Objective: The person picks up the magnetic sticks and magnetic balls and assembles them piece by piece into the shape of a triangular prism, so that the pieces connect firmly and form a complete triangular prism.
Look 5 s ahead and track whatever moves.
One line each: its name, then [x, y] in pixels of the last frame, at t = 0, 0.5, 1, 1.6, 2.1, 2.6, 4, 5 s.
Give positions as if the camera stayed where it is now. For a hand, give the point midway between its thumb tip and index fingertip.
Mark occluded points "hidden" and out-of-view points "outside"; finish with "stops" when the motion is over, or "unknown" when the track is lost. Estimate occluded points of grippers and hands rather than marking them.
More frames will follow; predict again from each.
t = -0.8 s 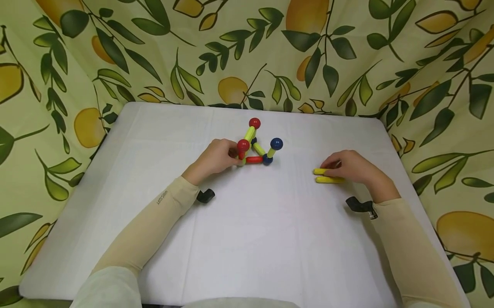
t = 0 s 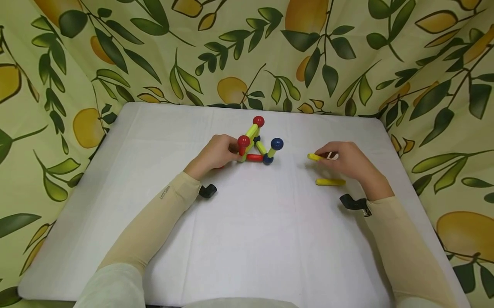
long yellow magnetic stick: [319, 158] [294, 129] [268, 127] [259, 141] [257, 146] [253, 146] [256, 150] [256, 150]
left hand: [245, 155] [244, 155] [245, 155] [245, 155] [244, 154] [244, 154] [232, 147] [217, 158]
right hand: [321, 159] [297, 130] [269, 126] [259, 139] [258, 147] [256, 148] [283, 122] [273, 158]

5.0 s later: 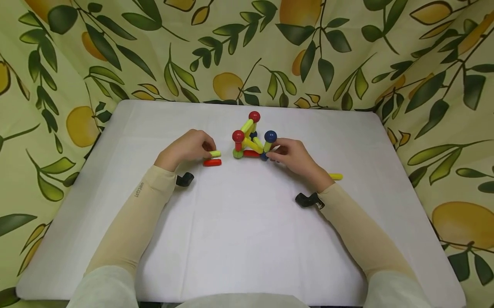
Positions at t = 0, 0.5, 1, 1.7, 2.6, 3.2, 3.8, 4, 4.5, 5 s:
short lime-green magnetic stick: [214, 154] [215, 142] [234, 130] [258, 130] [256, 137] [253, 136] [251, 136] [248, 135] [248, 132] [247, 129]
left hand: [213, 154] [215, 144] [234, 131] [258, 133] [257, 138] [237, 127] [239, 145] [239, 140] [245, 135] [248, 132]
right hand: [270, 153] [269, 153] [268, 153] [269, 150] [269, 151] [271, 152] [266, 157] [263, 160] [256, 167] [250, 168]

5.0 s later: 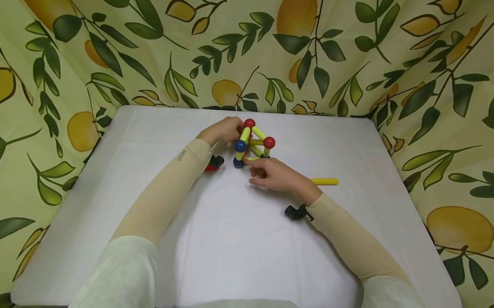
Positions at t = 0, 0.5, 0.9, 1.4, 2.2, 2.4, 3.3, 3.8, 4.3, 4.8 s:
long yellow magnetic stick: [325, 181] [325, 181] [325, 181] [325, 181] [316, 177] [316, 176] [281, 132] [253, 128] [249, 143] [248, 147]
left hand: [246, 137] [241, 132] [225, 142] [236, 156] [240, 160] stops
right hand: [248, 172] [263, 171] [303, 154] [328, 173] [325, 182] [324, 181] [290, 136] [259, 127] [253, 143] [252, 149]

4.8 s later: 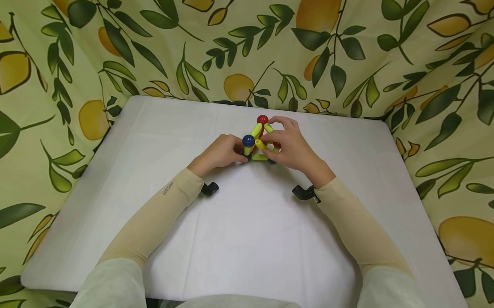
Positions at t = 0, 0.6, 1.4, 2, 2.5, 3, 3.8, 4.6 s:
short red magnetic stick: [221, 164] [221, 164] [221, 164] [221, 164] [222, 163] [224, 160] [235, 133] [269, 133]
left hand: [249, 156] [249, 156] [246, 153] [224, 163] [222, 164] [224, 162] [236, 135] [270, 135]
right hand: [264, 147] [263, 149] [293, 130] [282, 149] [278, 152] stops

